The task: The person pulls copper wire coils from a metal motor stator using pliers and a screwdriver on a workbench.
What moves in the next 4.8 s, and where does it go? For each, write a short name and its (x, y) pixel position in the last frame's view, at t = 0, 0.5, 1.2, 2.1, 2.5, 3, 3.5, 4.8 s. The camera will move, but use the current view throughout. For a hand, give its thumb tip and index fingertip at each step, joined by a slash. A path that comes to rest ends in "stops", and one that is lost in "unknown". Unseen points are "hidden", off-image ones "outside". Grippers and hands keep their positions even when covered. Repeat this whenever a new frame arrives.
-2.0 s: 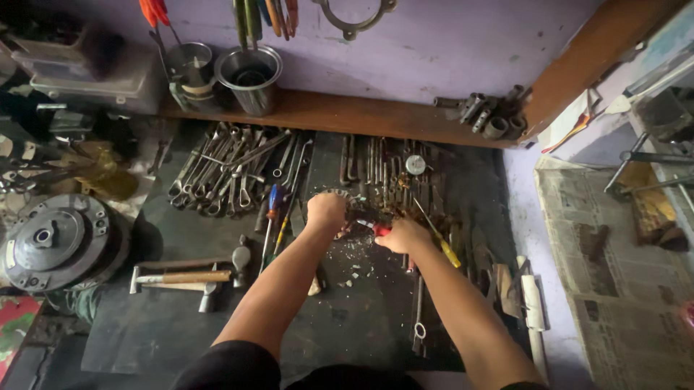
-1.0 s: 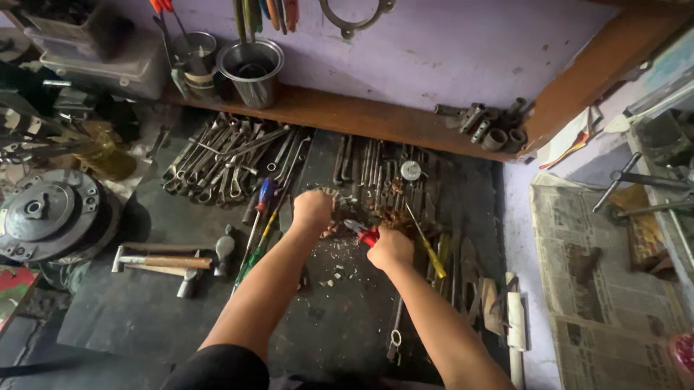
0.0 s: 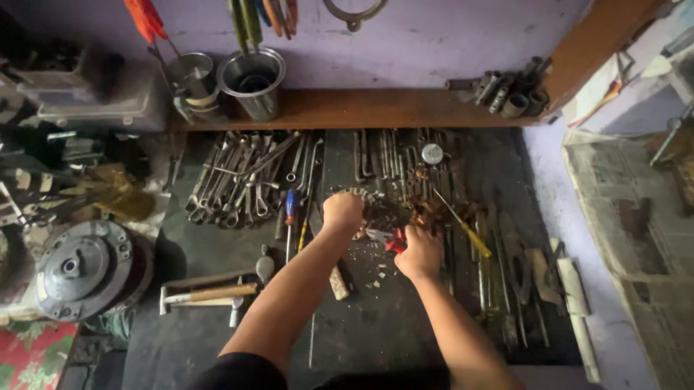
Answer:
red-handled pliers: (395, 242) (395, 237) (404, 222) (404, 222) (398, 228) (393, 228) (394, 226) (399, 229)
left hand: (356, 206)/(353, 209) (359, 204)/(350, 211) (360, 202)/(352, 208) (355, 204)/(352, 208) (353, 206)/(353, 206) (353, 209)/(352, 211) (356, 208)/(356, 209) (366, 222)/(363, 219)
right hand: (401, 247)/(405, 233) (396, 241)/(399, 230) (404, 235)/(401, 222) (415, 228)/(416, 229) (413, 238)/(412, 233) (410, 243)/(410, 233) (410, 238)/(416, 222) (397, 250)/(416, 239)

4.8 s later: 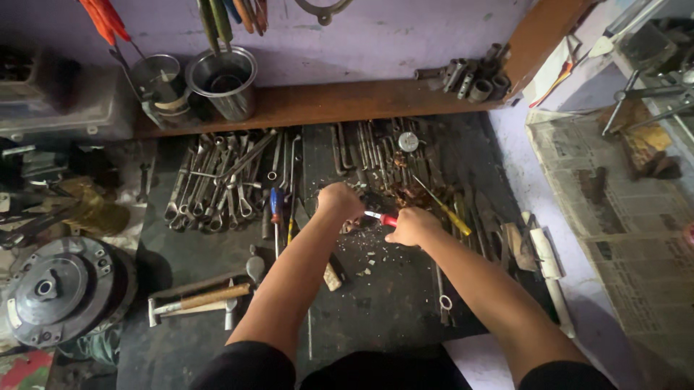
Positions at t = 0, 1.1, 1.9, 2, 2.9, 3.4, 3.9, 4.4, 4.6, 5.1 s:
right hand: (388, 239)/(405, 228) (405, 226)/(399, 225) (398, 225)/(393, 212) (397, 227)/(401, 207) (407, 224)/(403, 221) (405, 220)/(404, 220) (398, 218)/(404, 205) (393, 229)/(408, 218) (401, 229)/(406, 215) (408, 230)/(408, 215)

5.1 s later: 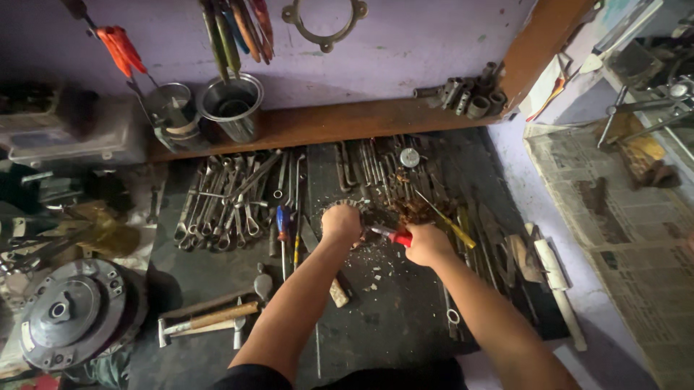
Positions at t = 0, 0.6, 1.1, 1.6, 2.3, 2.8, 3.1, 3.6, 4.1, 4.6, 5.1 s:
red-handled pliers: (399, 237) (399, 234) (388, 232) (389, 231) (395, 235) (395, 235) (384, 231) (386, 237) (392, 233) stops
right hand: (411, 247)/(410, 232) (410, 242)/(409, 242) (407, 248)/(403, 241) (393, 245)/(406, 230) (405, 244)/(409, 232) (410, 246)/(403, 243) (402, 241)/(401, 238) (397, 244)/(401, 222) (396, 252)/(411, 235) (408, 246)/(407, 228) (407, 246)/(405, 226)

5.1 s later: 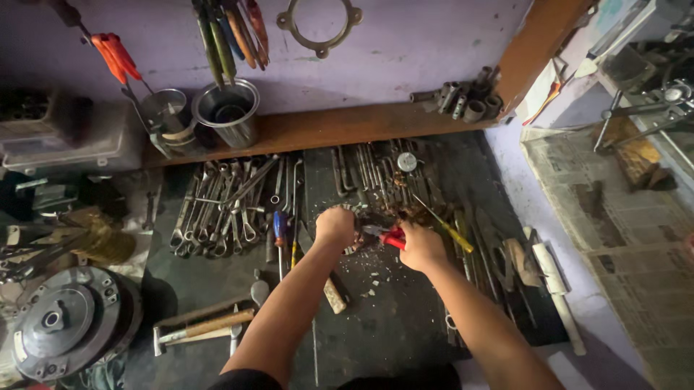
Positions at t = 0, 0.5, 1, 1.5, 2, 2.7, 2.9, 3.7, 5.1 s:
red-handled pliers: (393, 237) (402, 226) (392, 249) (393, 244) (394, 272) stops
yellow-handled screwdriver: (447, 229) (447, 229) (447, 229) (447, 229) (445, 229) (426, 242) (420, 247) (400, 242) (394, 238)
left hand: (355, 241)/(348, 229) (353, 237)/(348, 229) (353, 238)/(348, 228) (354, 239)/(349, 228) (349, 236)/(346, 226) (341, 233)/(344, 225) stops
right hand: (405, 249)/(403, 229) (404, 241)/(406, 225) (402, 260)/(396, 263) (397, 257)/(400, 257) (410, 239)/(415, 229) (437, 248)/(441, 248) (425, 250)/(428, 247) (407, 243)/(416, 246) (402, 235)/(416, 241)

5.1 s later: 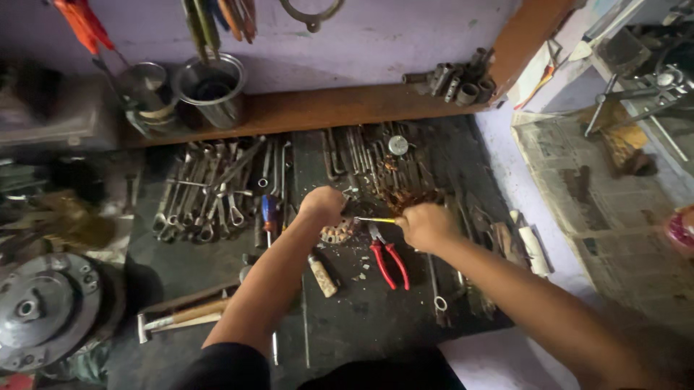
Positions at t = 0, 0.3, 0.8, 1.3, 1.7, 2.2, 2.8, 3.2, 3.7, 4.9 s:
red-handled pliers: (386, 255) (386, 255) (386, 255) (386, 255) (385, 252) (386, 255) (393, 239) (387, 244) (381, 231) (385, 223)
yellow-handled screwdriver: (394, 220) (400, 230) (397, 226) (413, 192) (422, 231) stops
right hand: (397, 219)/(410, 225) (409, 233)/(410, 238) (405, 233)/(404, 228) (419, 204)/(416, 208) (384, 275)/(395, 247) (392, 272)/(398, 253) (398, 260)/(385, 246) (402, 267)/(385, 260) (389, 246)/(398, 246) (401, 230)/(397, 227)

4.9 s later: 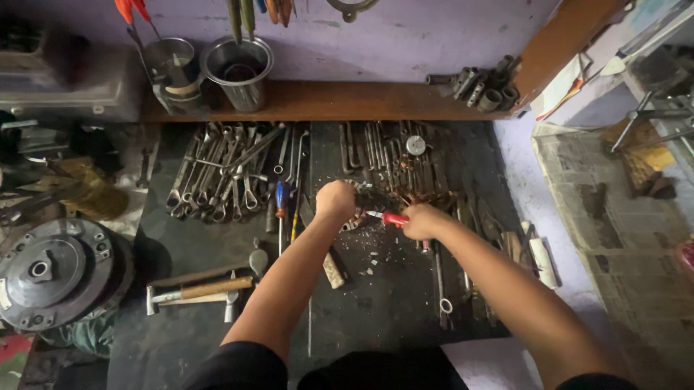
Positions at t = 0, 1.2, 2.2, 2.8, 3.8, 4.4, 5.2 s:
red-handled pliers: (394, 219) (390, 229) (391, 228) (388, 228) (377, 238) stops
right hand: (409, 228)/(404, 225) (395, 248)/(406, 234) (390, 244)/(407, 234) (399, 244)/(404, 225) (388, 260)/(403, 241) (389, 259)/(404, 240) (393, 258)/(404, 240)

